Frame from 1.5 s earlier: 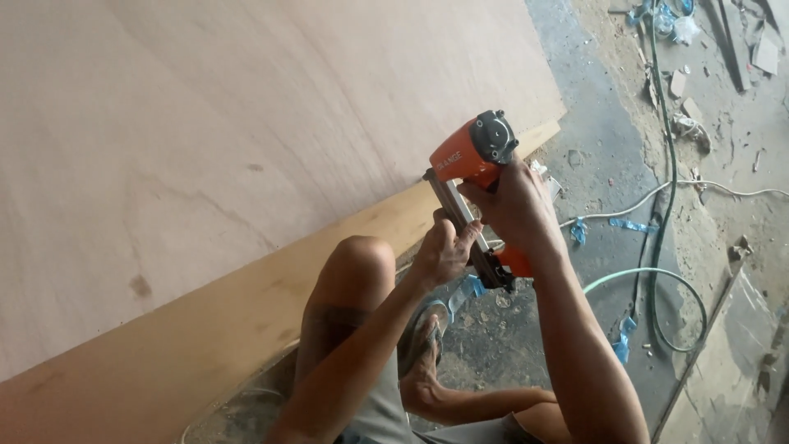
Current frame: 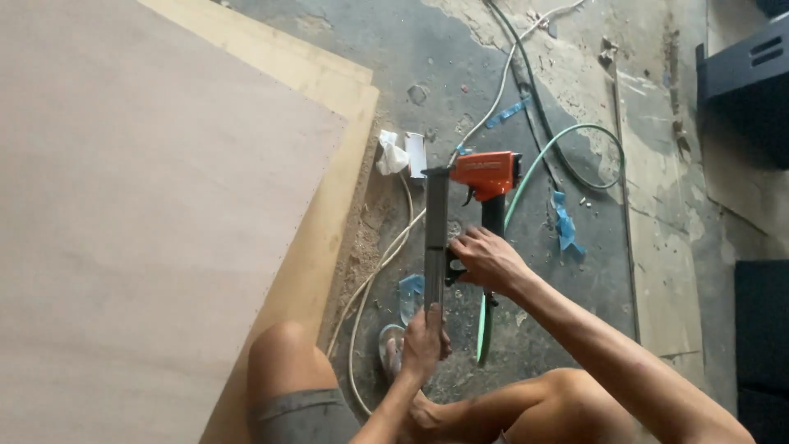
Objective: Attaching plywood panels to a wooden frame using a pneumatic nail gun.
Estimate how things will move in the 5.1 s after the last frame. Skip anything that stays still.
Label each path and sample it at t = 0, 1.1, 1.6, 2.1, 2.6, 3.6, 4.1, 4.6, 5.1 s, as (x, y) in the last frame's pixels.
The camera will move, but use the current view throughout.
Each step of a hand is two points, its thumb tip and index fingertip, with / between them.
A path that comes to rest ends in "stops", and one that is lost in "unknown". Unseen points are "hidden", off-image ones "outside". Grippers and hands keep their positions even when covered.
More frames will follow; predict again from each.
orange pneumatic nail gun: (475, 203) (424, 245) (435, 245) (437, 252) (438, 243) (435, 247) (438, 245) (445, 201) (442, 175)
gray strip of nails: hidden hidden (472, 195) (448, 237) (435, 240) (414, 251) (414, 251) hidden hidden
gray strip of nails: hidden (426, 194) (451, 195) (451, 195) (451, 195) (451, 195) (451, 195) hidden hidden
left hand: (436, 307)/(445, 325) (417, 303)/(407, 312) (421, 313)/(417, 322) (423, 318)/(422, 323) (425, 314)/(423, 318) (424, 323)/(418, 329) (425, 318)/(422, 325) (417, 322)/(408, 257) (442, 300)/(439, 261)
right hand: (460, 281)/(455, 249) (430, 202)/(432, 209) (480, 194)/(477, 202) (459, 246)/(461, 244) (449, 249)/(445, 244) (416, 235)/(414, 234) (447, 239)/(463, 238) (447, 193)/(450, 205) (453, 201)/(464, 183)

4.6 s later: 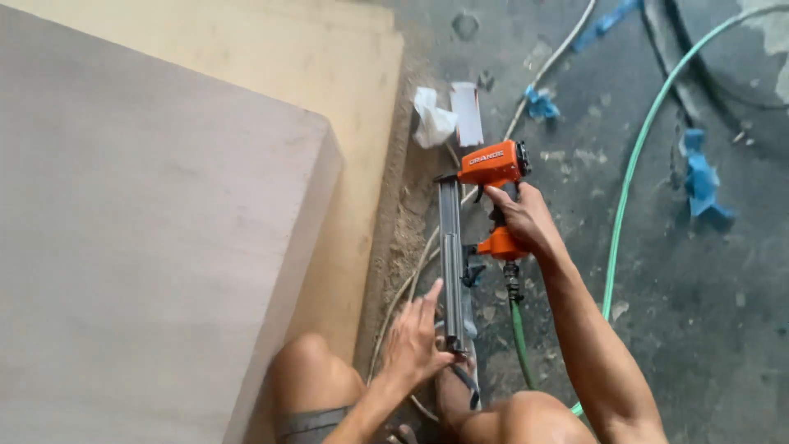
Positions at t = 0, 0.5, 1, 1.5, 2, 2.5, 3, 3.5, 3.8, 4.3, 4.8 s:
orange pneumatic nail gun: (486, 197) (376, 286) outside outside outside outside outside outside outside outside outside
left hand: (453, 354)/(435, 278) (440, 402)/(421, 367) outside/(303, 429) outside/(299, 427) outside/(289, 441) outside outside outside outside outside outside
right hand: (488, 185)/(496, 199) (374, 363)/(409, 311) outside outside outside outside outside outside outside outside outside

